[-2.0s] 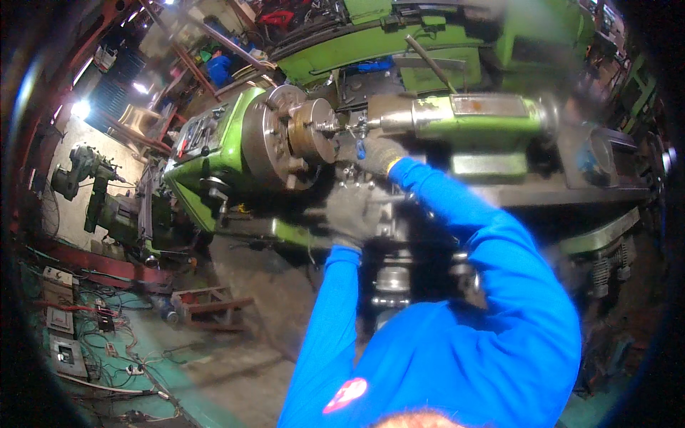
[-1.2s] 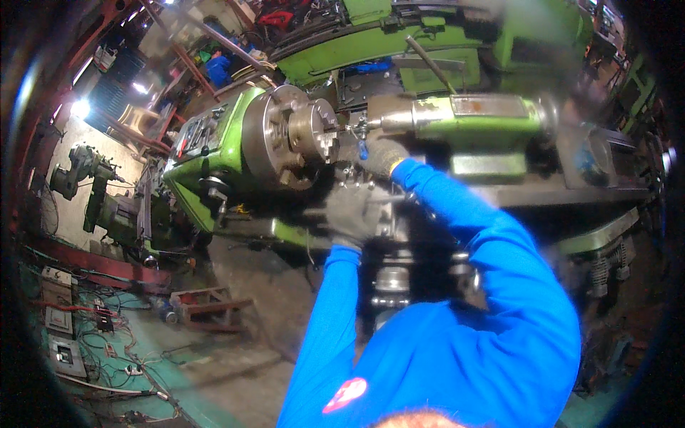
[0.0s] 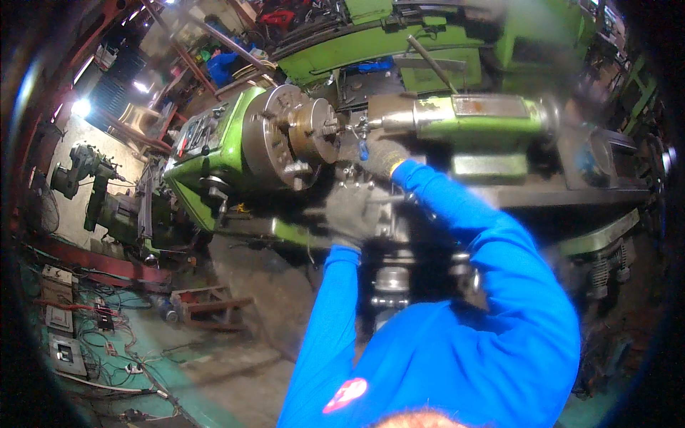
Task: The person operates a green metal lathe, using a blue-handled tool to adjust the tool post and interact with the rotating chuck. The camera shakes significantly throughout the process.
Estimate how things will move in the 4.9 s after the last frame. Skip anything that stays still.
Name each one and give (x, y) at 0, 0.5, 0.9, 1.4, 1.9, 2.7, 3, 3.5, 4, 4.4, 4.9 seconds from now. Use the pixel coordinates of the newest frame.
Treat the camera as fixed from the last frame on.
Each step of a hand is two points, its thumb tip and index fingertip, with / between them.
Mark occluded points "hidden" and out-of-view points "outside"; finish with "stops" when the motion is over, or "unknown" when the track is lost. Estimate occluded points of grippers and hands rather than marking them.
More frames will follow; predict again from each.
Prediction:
small blue-handled tool: (364, 150) (363, 150) (363, 150) (362, 149) (386, 140) hidden hidden hidden hidden hidden hidden
blue air blow gun with coiled hose: hidden hidden hidden hidden hidden (532, 224) (458, 188) (410, 165) (380, 205) (356, 227) (355, 234)
left hand: (380, 200)/(370, 193) (378, 201)/(370, 187) (379, 200)/(369, 192) (378, 200)/(370, 190) (376, 201)/(370, 189) (393, 195)/(385, 184) (394, 193)/(389, 180) (386, 196)/(382, 186) (362, 198)/(359, 192) (348, 212)/(343, 207) (348, 215)/(343, 209)
right hand: (358, 157)/(370, 152) (356, 157)/(367, 154) (360, 155)/(369, 155) (354, 157)/(369, 153) (375, 147)/(386, 135) (522, 227)/(517, 217) (442, 191)/(439, 175) (395, 179)/(414, 151) (543, 188)/(550, 182) (547, 126)/(551, 121) (543, 136)/(547, 131)

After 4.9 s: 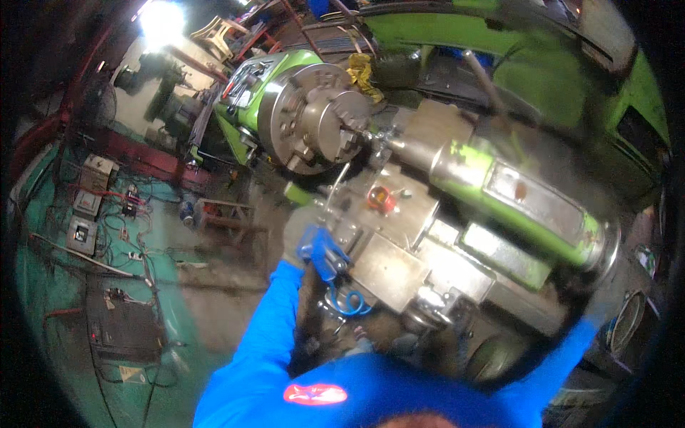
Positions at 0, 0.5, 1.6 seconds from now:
blue air blow gun with coiled hose: (320, 244) (334, 237) (362, 238)
left hand: (323, 223)/(322, 215) (336, 218)/(332, 214) (345, 219)/(348, 214)
right hand: (595, 246)/(604, 243) (600, 239)/(609, 235) (403, 215)/(422, 203)

